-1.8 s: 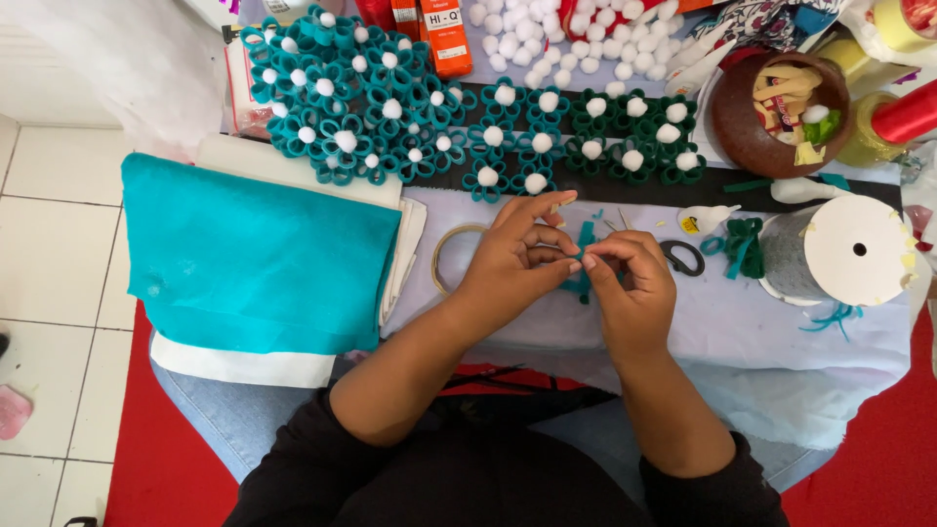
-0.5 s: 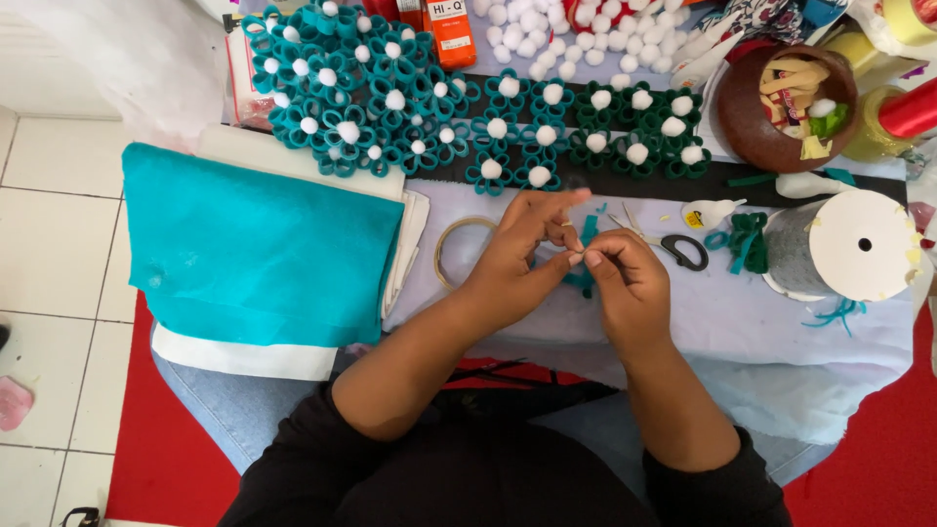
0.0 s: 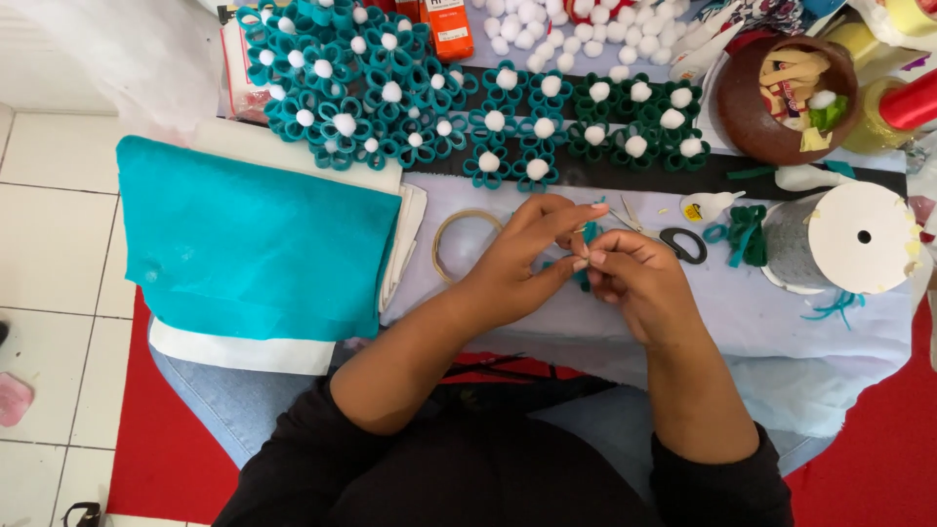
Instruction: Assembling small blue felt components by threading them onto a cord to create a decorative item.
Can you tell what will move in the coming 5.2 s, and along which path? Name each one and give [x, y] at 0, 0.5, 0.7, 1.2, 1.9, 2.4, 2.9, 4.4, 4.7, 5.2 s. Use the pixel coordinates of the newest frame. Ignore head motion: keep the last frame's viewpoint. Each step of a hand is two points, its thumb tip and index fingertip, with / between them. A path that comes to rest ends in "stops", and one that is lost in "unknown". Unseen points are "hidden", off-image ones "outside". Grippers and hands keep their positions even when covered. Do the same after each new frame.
small teal felt strip: hidden hidden hidden [611, 255] [611, 225] [601, 237] [601, 233] [594, 225] [595, 235] [587, 236]
left hand: [584, 254]/[600, 202] [592, 264]/[600, 205] [592, 272]/[598, 204] [560, 216]/[541, 168] [579, 235]/[569, 179] [579, 239]/[583, 186] [576, 244]/[572, 185] [572, 236]/[576, 184] [579, 240]/[584, 187] [570, 227]/[567, 177]
right hand: [589, 251]/[590, 259] [590, 261]/[582, 262] [590, 271]/[584, 270] [585, 239]/[589, 232] [611, 224]/[613, 216] [610, 234]/[596, 230] [610, 232]/[597, 229] [603, 232]/[599, 228] [598, 237]/[606, 236] [584, 243]/[586, 246]

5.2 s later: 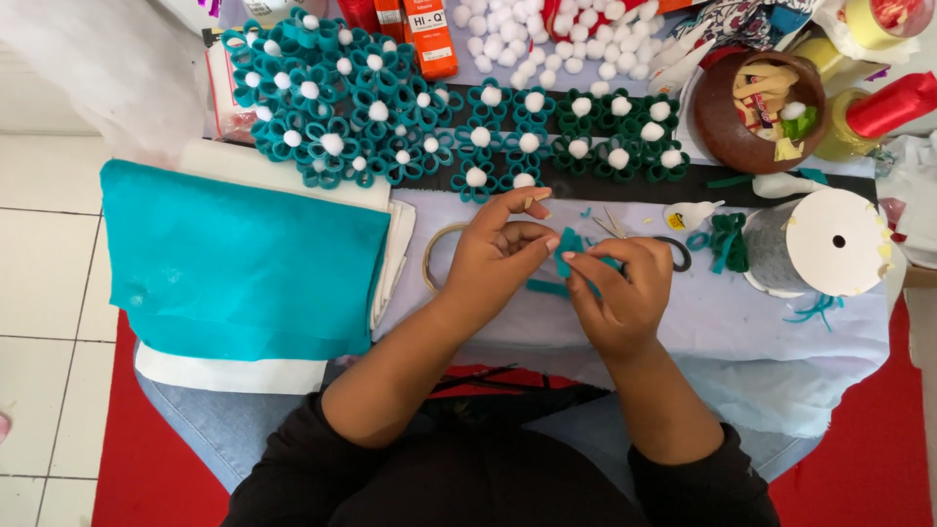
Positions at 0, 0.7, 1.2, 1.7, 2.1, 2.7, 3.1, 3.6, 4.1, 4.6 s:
small teal felt strip: [568, 249] [573, 253] [574, 254] [581, 259] [576, 254] [583, 253] [585, 263] [586, 267] [584, 259] [573, 267]
left hand: [552, 241]/[546, 192] [559, 247]/[555, 203] [562, 251]/[562, 208] [567, 259]/[566, 208] [561, 254]/[560, 200] [513, 216]/[488, 168] [498, 206]/[465, 164] [548, 250]/[520, 166] [563, 281]/[569, 191] [552, 262]/[551, 184]
right hand: [565, 256]/[567, 259] [578, 252]/[576, 259] [573, 255]/[575, 263] [578, 252]/[576, 250] [577, 250]/[579, 252] [590, 236]/[591, 242] [564, 250]/[568, 247] [566, 258]/[575, 266] [595, 241]/[594, 245] [577, 262]/[584, 271]

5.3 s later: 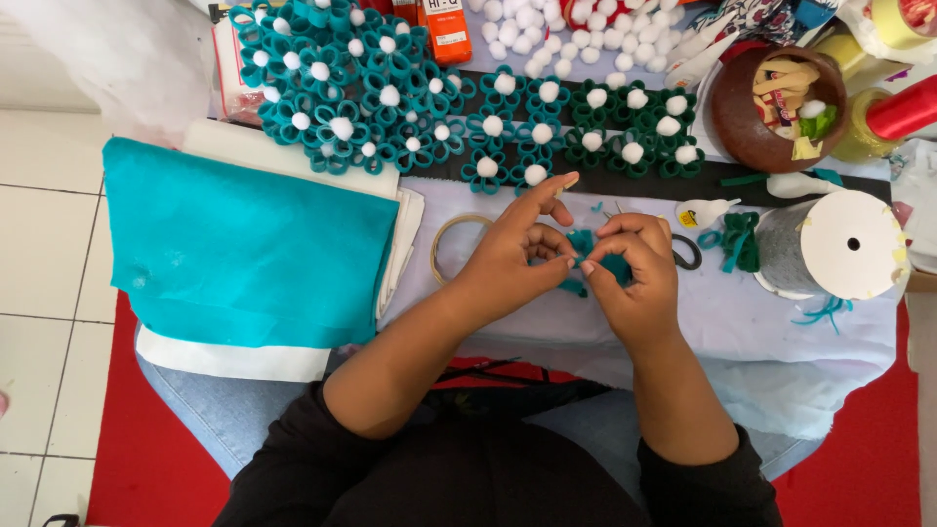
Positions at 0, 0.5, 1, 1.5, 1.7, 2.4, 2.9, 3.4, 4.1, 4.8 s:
small teal felt strip: [580, 262] [583, 257] [576, 255] [580, 256] [580, 255] [579, 258] [583, 265] [581, 265] [574, 240] [574, 240]
small teal felt strip: [570, 285] [570, 285] [570, 285] [570, 285] [570, 285] [570, 285] [570, 285] [570, 285] [570, 285] [539, 292]
left hand: [566, 259]/[572, 176] [569, 256]/[577, 183] [572, 258]/[581, 192] [573, 249]/[584, 193] [572, 250]/[582, 194] [575, 251]/[595, 218] [580, 259]/[601, 232] [584, 272]/[591, 212] [559, 229]/[558, 187] [494, 190]/[497, 165]
right hand: [583, 253]/[593, 263] [582, 249]/[589, 243] [580, 249]/[585, 250] [583, 249]/[585, 251] [582, 248]/[585, 252] [588, 258]/[585, 266] [583, 260]/[576, 264] [585, 271]/[574, 265] [592, 241]/[595, 244] [541, 298]/[554, 288]

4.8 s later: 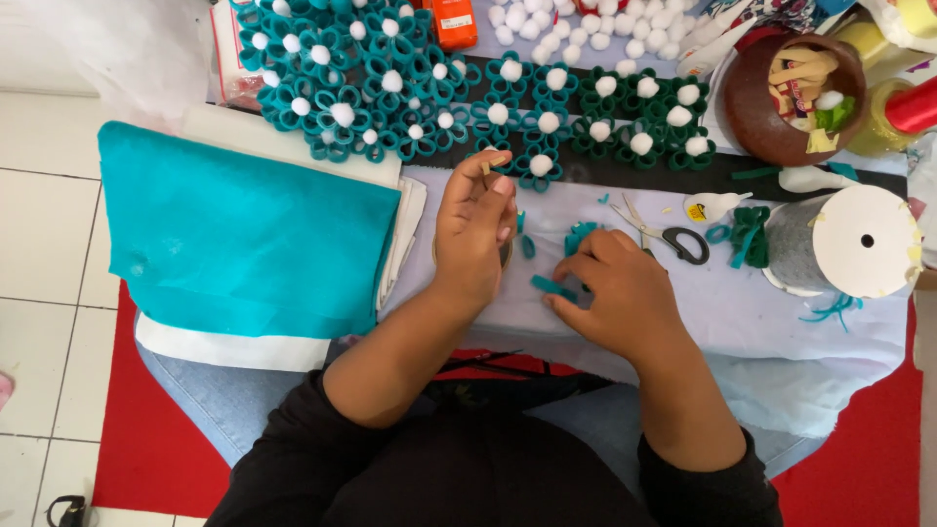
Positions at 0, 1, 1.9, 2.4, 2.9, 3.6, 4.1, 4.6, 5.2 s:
small teal felt strip: [552, 287] [593, 246] [601, 253] [595, 246] [590, 241] [593, 237] [618, 249] [614, 255] [606, 255]
left hand: [503, 180]/[507, 154] [571, 230]/[570, 168] [589, 248]/[590, 189] [579, 234]/[571, 171] [575, 234]/[571, 172] [581, 243]/[577, 177] [583, 273]/[615, 219] [586, 280]/[617, 227] [579, 282]/[616, 227]
right hand: [549, 292]/[562, 281] [592, 257]/[600, 243] [602, 247]/[614, 225] [599, 242]/[599, 245] [590, 248]/[591, 242] [590, 242]/[591, 245] [604, 233]/[615, 227] [616, 225]/[615, 239] [622, 230]/[619, 248]

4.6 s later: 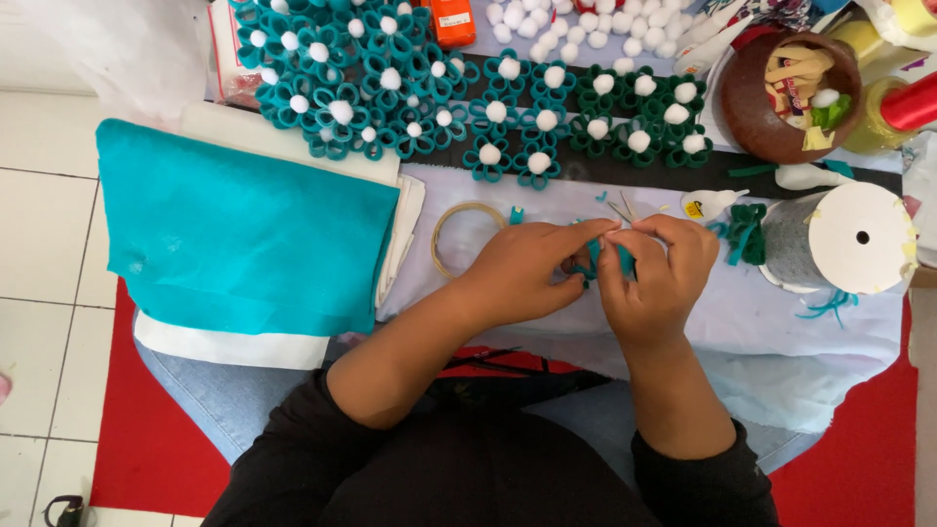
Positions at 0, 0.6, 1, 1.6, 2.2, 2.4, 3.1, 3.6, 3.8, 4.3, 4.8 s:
small teal felt strip: [611, 249] [606, 251] [586, 246] [582, 240] [581, 245] [581, 245] [583, 237] [579, 239] [587, 243] stops
left hand: [583, 276]/[614, 222] [577, 278]/[613, 223] [574, 251]/[586, 186] [575, 244]/[584, 179] [579, 251]/[593, 189] [579, 252]/[596, 194] [578, 244]/[588, 189] [587, 252]/[591, 194] [581, 242]/[590, 195] stops
right hand: [613, 220]/[612, 235] [619, 226]/[616, 244] [602, 243]/[613, 255] [589, 247]/[605, 253] [592, 243]/[606, 250] [592, 244]/[608, 249] [589, 243]/[594, 237] [590, 240]/[593, 238] [582, 242]/[590, 240] [595, 237]/[599, 238] [600, 236]/[602, 241]

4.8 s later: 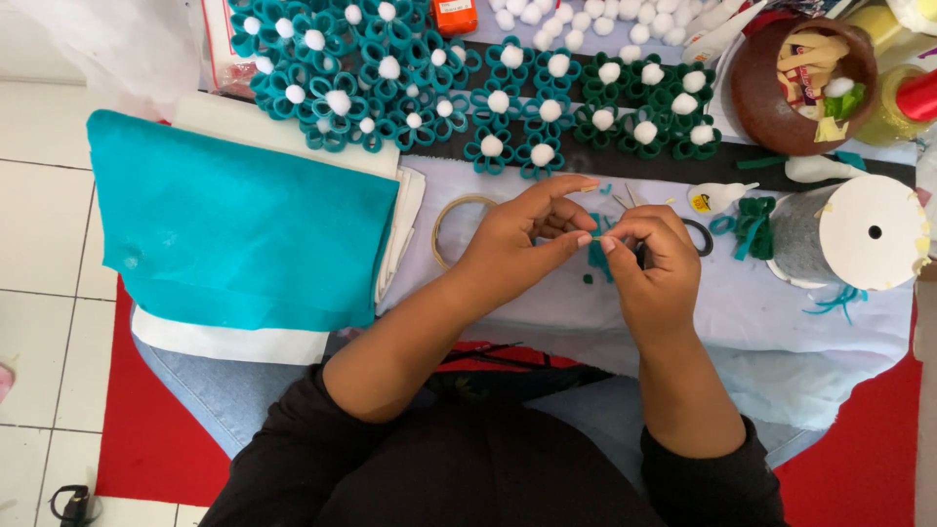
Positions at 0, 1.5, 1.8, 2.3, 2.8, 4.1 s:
left hand: [587, 237]/[591, 185] [587, 239]/[593, 187] [587, 240]/[595, 189] [585, 232]/[590, 183] [584, 232]/[588, 185] [582, 243]/[604, 236]
right hand: [605, 231]/[607, 236] [597, 233]/[607, 239] [594, 230]/[603, 235] [589, 234]/[596, 227] [589, 230]/[592, 230] [594, 243]/[587, 243]

